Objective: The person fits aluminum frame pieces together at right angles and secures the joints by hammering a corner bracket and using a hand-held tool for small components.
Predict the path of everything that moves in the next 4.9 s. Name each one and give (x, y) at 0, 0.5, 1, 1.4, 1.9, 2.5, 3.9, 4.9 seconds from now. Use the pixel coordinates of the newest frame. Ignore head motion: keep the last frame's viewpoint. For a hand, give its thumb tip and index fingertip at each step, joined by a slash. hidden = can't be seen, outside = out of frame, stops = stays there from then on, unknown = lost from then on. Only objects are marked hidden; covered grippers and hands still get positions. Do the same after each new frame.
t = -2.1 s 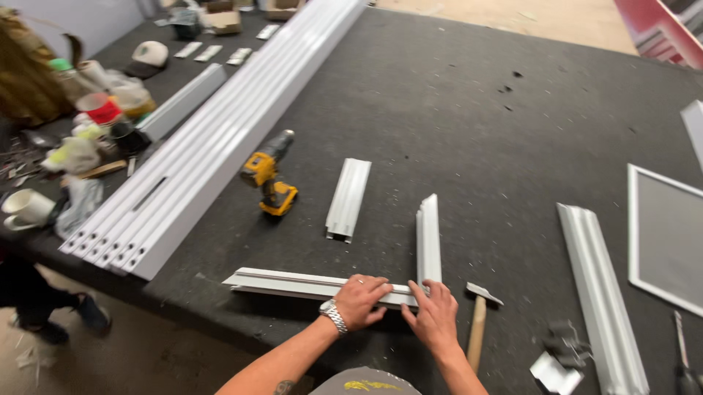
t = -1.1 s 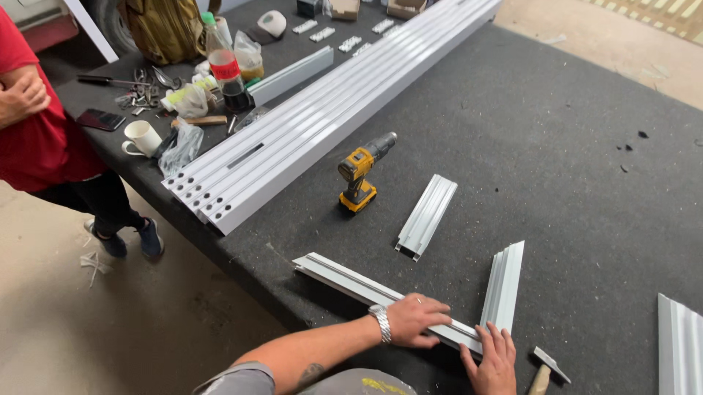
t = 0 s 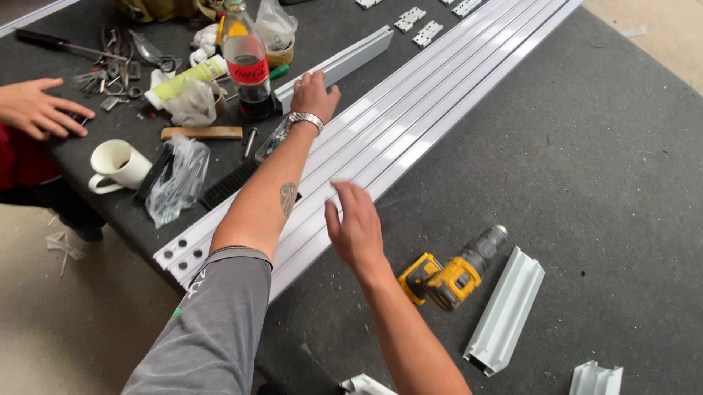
round plastic tub of small fasteners: (278, 52) (278, 52) (294, 32) (360, 49) (445, 208) outside outside outside
small translucent plastic bag: (275, 22) (275, 22) (289, 11) (351, 23) (436, 219) outside outside outside
left hand: (336, 88)/(322, 78) (307, 57)/(292, 47) (303, 46)/(299, 44) (351, 79)/(348, 74) (404, 256)/(399, 241) outside outside outside
right hand: (330, 204)/(332, 184) (314, 128)/(320, 111) (306, 139)/(316, 120) (351, 122)/(358, 119) (446, 218)/(460, 203) outside outside outside

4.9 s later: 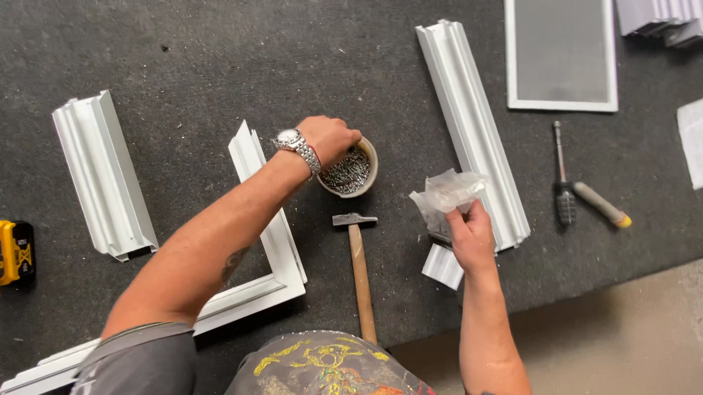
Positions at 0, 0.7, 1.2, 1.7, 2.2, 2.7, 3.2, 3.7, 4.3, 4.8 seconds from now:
small translucent plastic bag: (448, 197) (452, 179) (483, 182) (490, 184) (378, 153) (354, 173) (347, 168) stops
gray drill bit storage tube: (599, 203) (599, 203) (599, 203) (599, 203) (599, 203) (599, 203) (599, 203) (626, 207) (363, 315) (363, 307)
yellow tube cap: (624, 222) (624, 222) (624, 222) (624, 222) (624, 222) (624, 222) (624, 222) (581, 226) hidden hidden
left hand: (345, 151)/(350, 146) (346, 172)/(343, 179) (352, 152)/(356, 153) (349, 159)/(355, 156) (326, 152)/(333, 129) (341, 200)/(331, 192) (335, 209)/(334, 194) (365, 242)/(373, 215) (356, 318)/(342, 310) (341, 385)/(347, 370)
right hand: (447, 207)/(446, 196) (450, 195)/(456, 177) (474, 197)/(482, 179) (479, 195)/(489, 178) (368, 174)/(374, 154) (349, 191)/(354, 173) (432, 189)/(430, 170) (598, 216)/(611, 218) (344, 326)/(353, 301) (340, 305)/(329, 290)

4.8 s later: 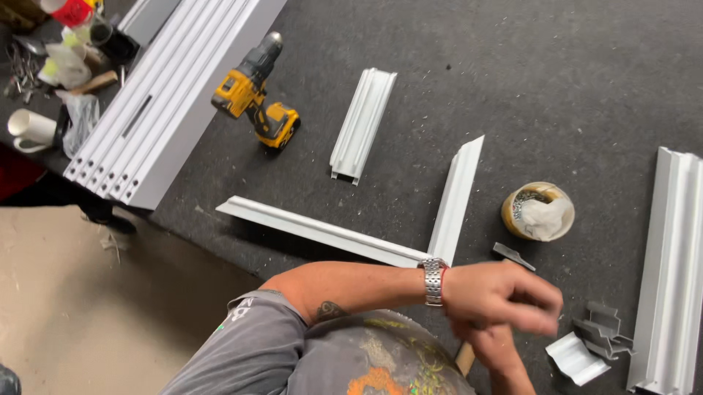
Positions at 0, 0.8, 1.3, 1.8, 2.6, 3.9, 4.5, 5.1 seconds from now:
gray drill bit storage tube: (504, 320) (509, 309) (519, 323) (549, 306) (544, 337) (538, 338) (536, 316) (548, 320)
bunch of thin drill bits: hidden hidden hidden hidden (538, 292) (536, 299) (536, 289) (546, 319)
left hand: (550, 324)/(535, 328) (492, 269)/(490, 267) (504, 288)/(506, 293) (506, 287)/(502, 288) (507, 291)/(526, 293) (524, 271)/(531, 270) (534, 270)/(538, 274) (551, 269)/(554, 263)
right hand: (462, 312)/(459, 294) (496, 310)/(506, 300) (500, 314)/(510, 302) (540, 319)/(551, 312) (533, 344)/(546, 333) (527, 344)/(541, 332) (524, 321)/(541, 310) (530, 312)/(548, 308)

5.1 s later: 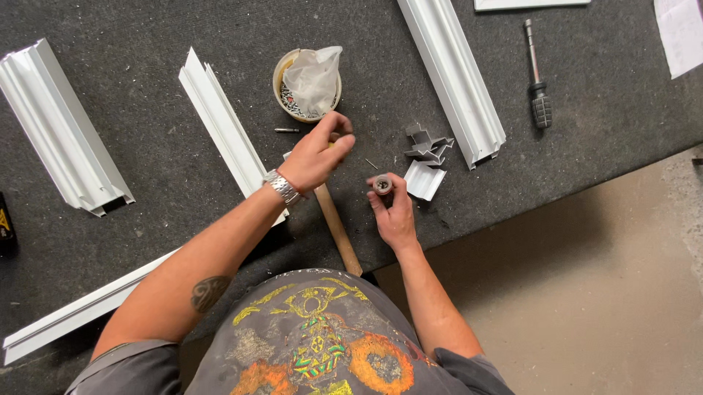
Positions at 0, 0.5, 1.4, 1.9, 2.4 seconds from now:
gray drill bit storage tube: (383, 187) (358, 208) hidden hidden (554, 166)
yellow tube cap: hidden (344, 197) hidden hidden (563, 146)
left hand: (353, 146)/(354, 137) (357, 202)/(342, 189) (349, 210)/(333, 194) (361, 228)/(346, 222) (279, 245)/(265, 224)
right hand: (369, 191)/(379, 175) (357, 211)/(358, 189) (336, 221)/(339, 224) (354, 249)/(350, 249) (540, 173)/(556, 160)

